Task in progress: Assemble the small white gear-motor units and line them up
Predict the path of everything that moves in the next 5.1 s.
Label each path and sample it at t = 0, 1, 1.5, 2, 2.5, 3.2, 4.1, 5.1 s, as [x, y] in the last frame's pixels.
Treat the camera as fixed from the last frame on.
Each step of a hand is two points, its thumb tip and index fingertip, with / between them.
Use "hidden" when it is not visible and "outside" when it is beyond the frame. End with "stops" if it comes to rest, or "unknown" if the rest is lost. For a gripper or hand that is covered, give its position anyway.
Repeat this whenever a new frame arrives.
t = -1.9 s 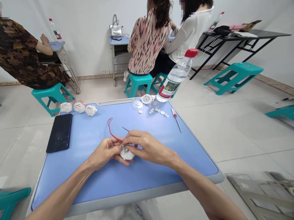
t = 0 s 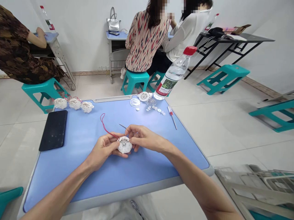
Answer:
white gear-motor unit with red wires: [124, 145] [125, 150] [124, 153] [122, 153] [121, 153] [123, 150] [124, 148] [125, 145]
left hand: [123, 142]/[127, 137] [123, 145]/[128, 140] [124, 147]/[129, 143] [123, 148]/[128, 144] [122, 147]/[128, 144] [122, 146]/[127, 142] [122, 146]/[128, 139] [125, 148]/[128, 138]
right hand: [129, 142]/[125, 137] [130, 146]/[125, 138] [129, 151]/[124, 142] [127, 151]/[122, 143] [127, 151]/[122, 143] [125, 146]/[123, 140] [122, 144]/[123, 139] [128, 134]/[126, 132]

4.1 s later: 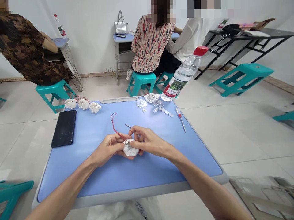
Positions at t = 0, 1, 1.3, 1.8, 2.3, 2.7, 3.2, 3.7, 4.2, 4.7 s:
left hand: [129, 145]/[134, 139] [132, 147]/[135, 137] [132, 153]/[138, 143] [129, 156]/[136, 145] [128, 156]/[136, 143] [131, 154]/[138, 143] [130, 144]/[134, 137] stops
right hand: [129, 143]/[129, 138] [135, 134]/[133, 132] [132, 144]/[128, 141] [134, 144]/[128, 142] [134, 143]/[129, 141] [134, 142]/[129, 139] [136, 132]/[133, 130] [132, 138]/[129, 133] stops

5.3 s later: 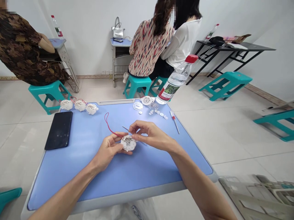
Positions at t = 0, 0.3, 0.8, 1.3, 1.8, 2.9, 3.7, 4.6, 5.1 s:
white gear-motor unit with red wires: [129, 144] [129, 142] [126, 141] [124, 140] stops
small white gear: [141, 112] [141, 112] [141, 113] [138, 117] [132, 125] hidden hidden hidden [125, 139]
left hand: [128, 145]/[129, 135] [127, 145]/[129, 135] [124, 144]/[127, 135] [122, 143]/[125, 135] [121, 142]/[124, 133] [122, 147]/[124, 133] stops
right hand: [132, 136]/[130, 134] [140, 125]/[138, 124] [144, 114]/[138, 112] [140, 118]/[135, 118] [133, 126]/[130, 125] [126, 137]/[123, 137] [127, 138]/[122, 140] [128, 139]/[123, 141] [130, 137]/[125, 138]

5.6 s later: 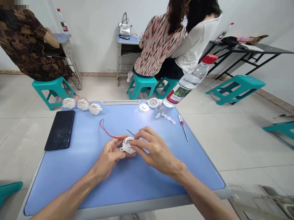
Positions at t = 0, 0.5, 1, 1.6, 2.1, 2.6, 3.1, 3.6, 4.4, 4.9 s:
left hand: [129, 155]/[131, 138] [129, 152]/[132, 137] [130, 149]/[132, 136] [131, 152]/[133, 138] [130, 154]/[133, 139] [128, 153]/[131, 137] [128, 151]/[130, 135] [126, 149]/[127, 135] [119, 142]/[125, 140] [120, 143]/[126, 142]
right hand: [135, 145]/[128, 145] [134, 141]/[132, 137] [134, 143]/[131, 140] [133, 146]/[131, 144] [134, 150]/[131, 144] [136, 151]/[130, 140] [133, 151]/[129, 140] [132, 150]/[129, 136] [135, 153]/[130, 139] [133, 143]/[130, 142]

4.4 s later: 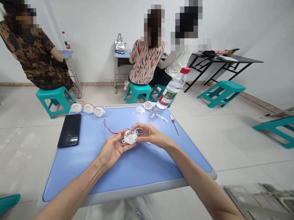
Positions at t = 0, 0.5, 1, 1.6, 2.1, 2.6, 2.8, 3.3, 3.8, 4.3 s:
clear round plastic cover: [141, 110] [141, 110] [141, 110] [141, 110] [141, 110] [141, 110] [141, 110] [141, 110] [139, 109] [136, 114]
left hand: [123, 133]/[128, 131] [124, 134]/[129, 134] [125, 133]/[127, 131] [124, 133]/[129, 132] [128, 137]/[132, 135] [129, 137]/[132, 134] [128, 136]/[131, 133] [127, 135]/[130, 131] [127, 135]/[130, 131] [125, 131]/[129, 126]
right hand: [136, 140]/[131, 132] [134, 133]/[132, 134] [135, 131]/[134, 131] [136, 130]/[135, 130] [135, 132]/[134, 133] [135, 131]/[135, 131] [135, 130]/[134, 129] [145, 111]/[142, 106] [139, 111]/[137, 107] [136, 118]/[130, 110]

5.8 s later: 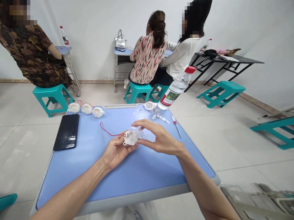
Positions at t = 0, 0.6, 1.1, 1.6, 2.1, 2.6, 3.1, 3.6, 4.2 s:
clear round plastic cover: [136, 133] [133, 136] [132, 137] [130, 138] [130, 139] [132, 139] [130, 140] stops
right hand: [139, 141]/[131, 126] [136, 144]/[130, 128] [136, 144]/[129, 129] [135, 145]/[128, 131] [135, 146]/[126, 133] [136, 146]/[125, 136] [136, 147]/[124, 135] [132, 149]/[124, 135] [134, 147]/[125, 135]

